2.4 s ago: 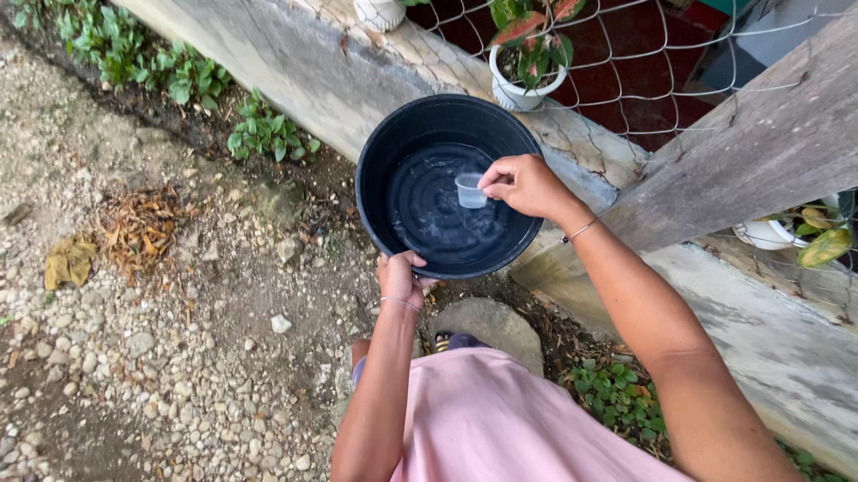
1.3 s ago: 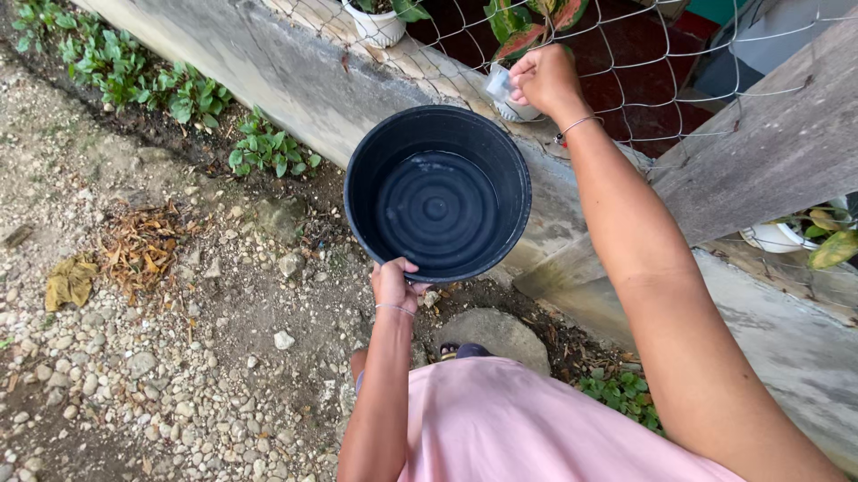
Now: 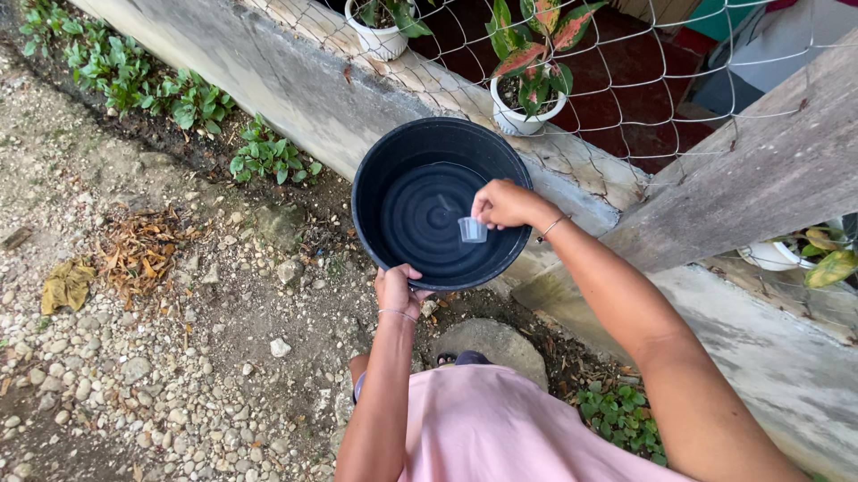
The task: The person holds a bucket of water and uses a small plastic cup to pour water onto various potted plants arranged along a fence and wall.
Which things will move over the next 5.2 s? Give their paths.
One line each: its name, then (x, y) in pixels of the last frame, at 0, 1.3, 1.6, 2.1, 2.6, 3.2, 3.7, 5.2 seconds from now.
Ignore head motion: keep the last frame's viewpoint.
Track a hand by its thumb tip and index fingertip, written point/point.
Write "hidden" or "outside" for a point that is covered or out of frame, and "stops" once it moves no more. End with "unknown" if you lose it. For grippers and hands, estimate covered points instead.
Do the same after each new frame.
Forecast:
black plastic bucket: (442, 204) (447, 197) (451, 197) (449, 198) (453, 199) (421, 207) (384, 184) (327, 165)
small clear plastic cup: (472, 229) (517, 55) (505, 71) (518, 45) (477, 213) (443, 183) (375, 46) (365, 162)
left hand: (414, 273)/(406, 255) (415, 268)/(411, 246) (419, 267)/(412, 247) (418, 269)/(412, 250) (425, 272)/(414, 253) (405, 284)/(392, 262) (367, 264)/(355, 242) (289, 239)/(288, 217)
right hand: (483, 218)/(478, 218) (537, 46)/(533, 39) (527, 59)/(522, 56) (542, 38)/(539, 34) (487, 196)/(480, 200) (458, 182)/(452, 179) (395, 33)/(389, 31) (380, 158)/(375, 158)

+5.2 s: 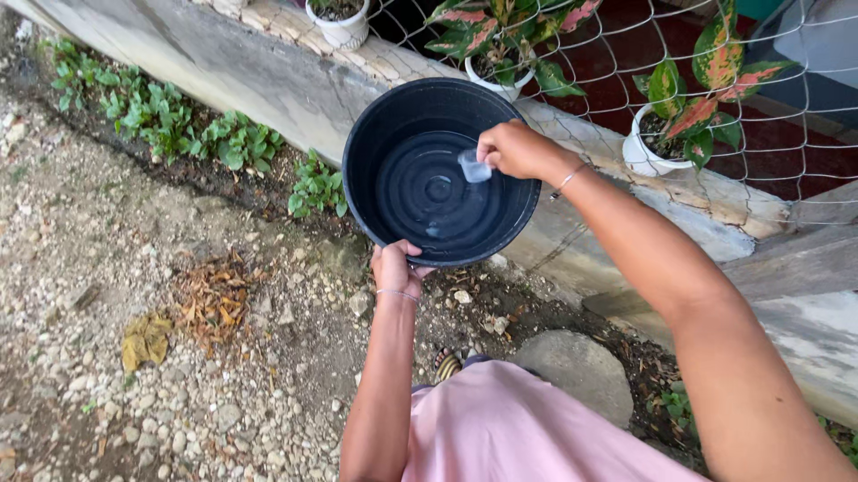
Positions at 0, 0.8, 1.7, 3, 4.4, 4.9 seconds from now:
black plastic bucket: (441, 173) (436, 173) (402, 191) (346, 214) (410, 169) (436, 155)
small clear plastic cup: (475, 166) (502, 16) (415, 211) (395, 226) hidden hidden
left hand: (413, 250)/(403, 229) (404, 244)/(400, 226) (377, 264)/(370, 245) (335, 301)/(325, 280) (387, 252)/(379, 231) (413, 228)/(404, 210)
right hand: (490, 160)/(484, 160) (523, 4)/(517, 0) (421, 198)/(413, 198) (399, 211)/(394, 211) unknown

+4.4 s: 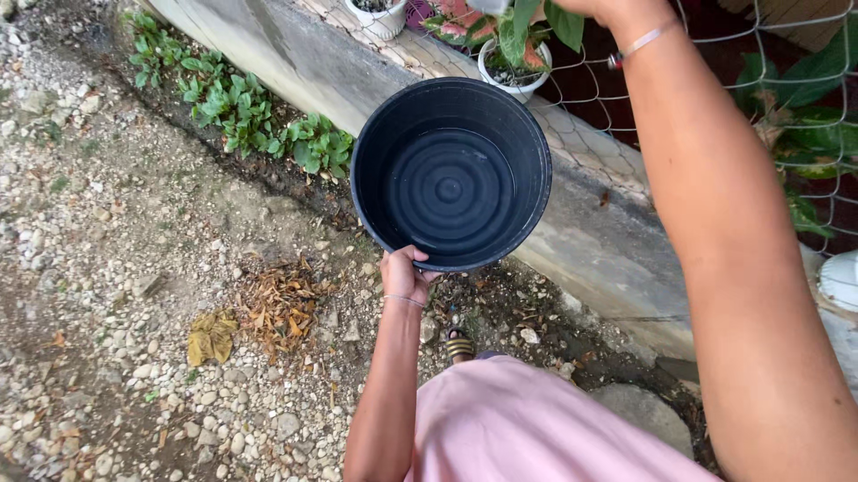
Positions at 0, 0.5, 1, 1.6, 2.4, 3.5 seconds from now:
black plastic bucket: (450, 174) (477, 161) (476, 155) (451, 148) (454, 140) (461, 145)
small clear plastic cup: hidden hidden outside (478, 190) (472, 109) hidden
left hand: (420, 254)/(413, 232) (446, 232)/(438, 213) (443, 220)/(436, 207) (419, 215)/(412, 196) (420, 207)/(415, 190) (427, 207)/(421, 193)

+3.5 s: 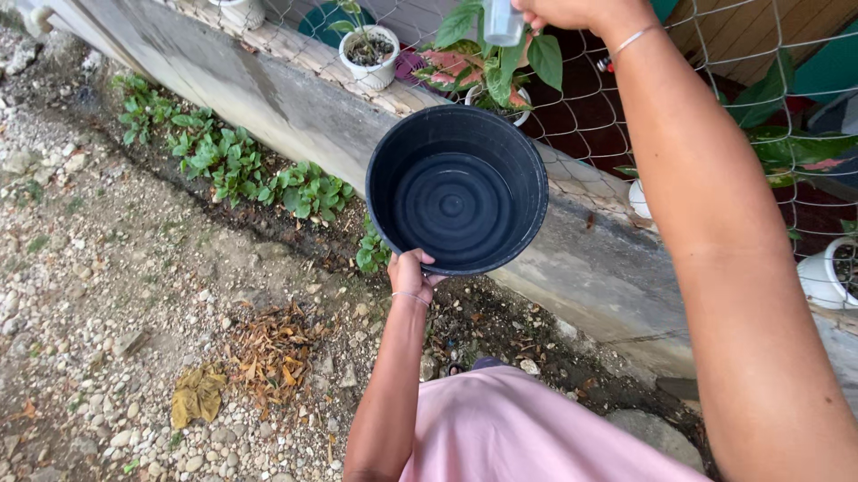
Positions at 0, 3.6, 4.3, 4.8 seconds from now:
black plastic bucket: (457, 190) (463, 189) (456, 176) (441, 171)
small clear plastic cup: hidden (513, 18) (493, 115) (477, 205)
left hand: (427, 255)/(419, 239) (431, 254)/(424, 234) (421, 242)/(415, 224) (408, 240)/(401, 220)

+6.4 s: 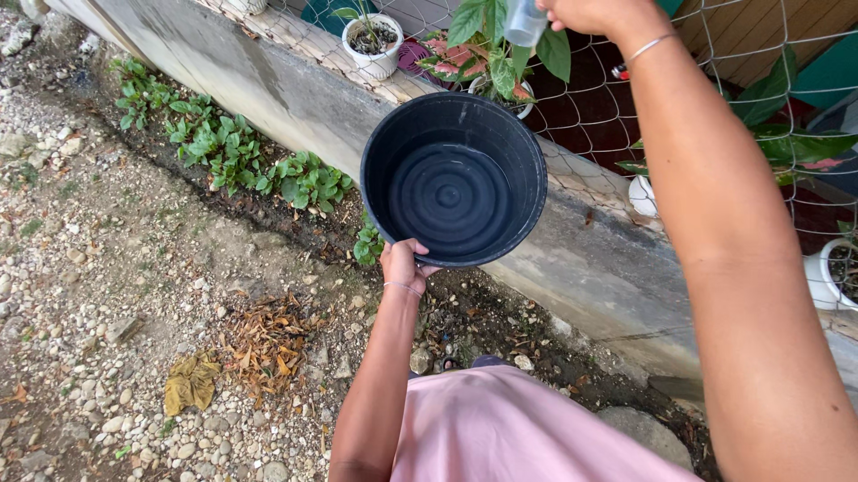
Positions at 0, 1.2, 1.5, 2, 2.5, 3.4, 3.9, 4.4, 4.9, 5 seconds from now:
black plastic bucket: (453, 179) (425, 183) (399, 189) (382, 188) (379, 163) stops
small clear plastic cup: (524, 23) (450, 221) (432, 228) (406, 179) (397, 91) outside outside outside (414, 62) (400, 115)
left hand: (421, 248)/(412, 227) (404, 260)/(393, 238) (380, 265)/(371, 248) (352, 263)/(346, 243) (346, 234)/(342, 213) (343, 226)/(340, 207) (340, 227)/(338, 215) (340, 230)/(337, 215) (344, 230)/(343, 211) (342, 228)/(341, 208)
right hand: outside/(542, 3) (451, 202)/(446, 207) (434, 212)/(430, 215) (418, 181)/(414, 179) (407, 81)/(405, 78) outside outside outside (431, 51)/(426, 51) (410, 103)/(407, 104)

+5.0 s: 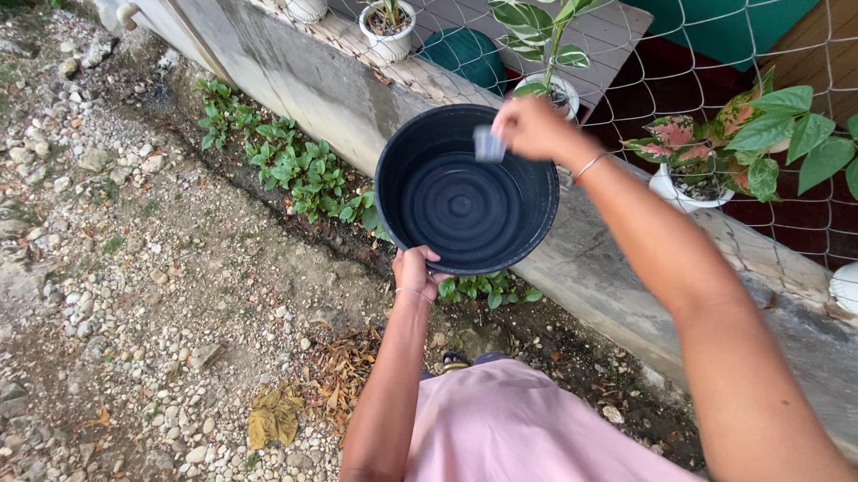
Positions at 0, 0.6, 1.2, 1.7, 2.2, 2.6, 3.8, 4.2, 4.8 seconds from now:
black plastic bucket: (465, 190) (459, 186) (479, 185) (511, 193) (552, 211) (548, 207) stops
small clear plastic cup: (489, 143) (486, 210) (506, 170) (605, 133) (684, 86) (684, 99) (654, 85) (665, 84) (642, 74)
left hand: (432, 255)/(427, 235) (426, 255)/(417, 237) (436, 248)/(434, 226) (457, 248)/(455, 230) (491, 257)/(489, 243) (490, 252)/(488, 238) (489, 248)/(488, 233) stops
right hand: (500, 132)/(497, 133) (490, 196)/(489, 196) (518, 171)/(520, 168) (626, 129)/(624, 124) (709, 71)/(708, 76) (709, 79)/(704, 78) (678, 68)/(668, 64) (686, 59)/(681, 65) (664, 58)/(661, 63)

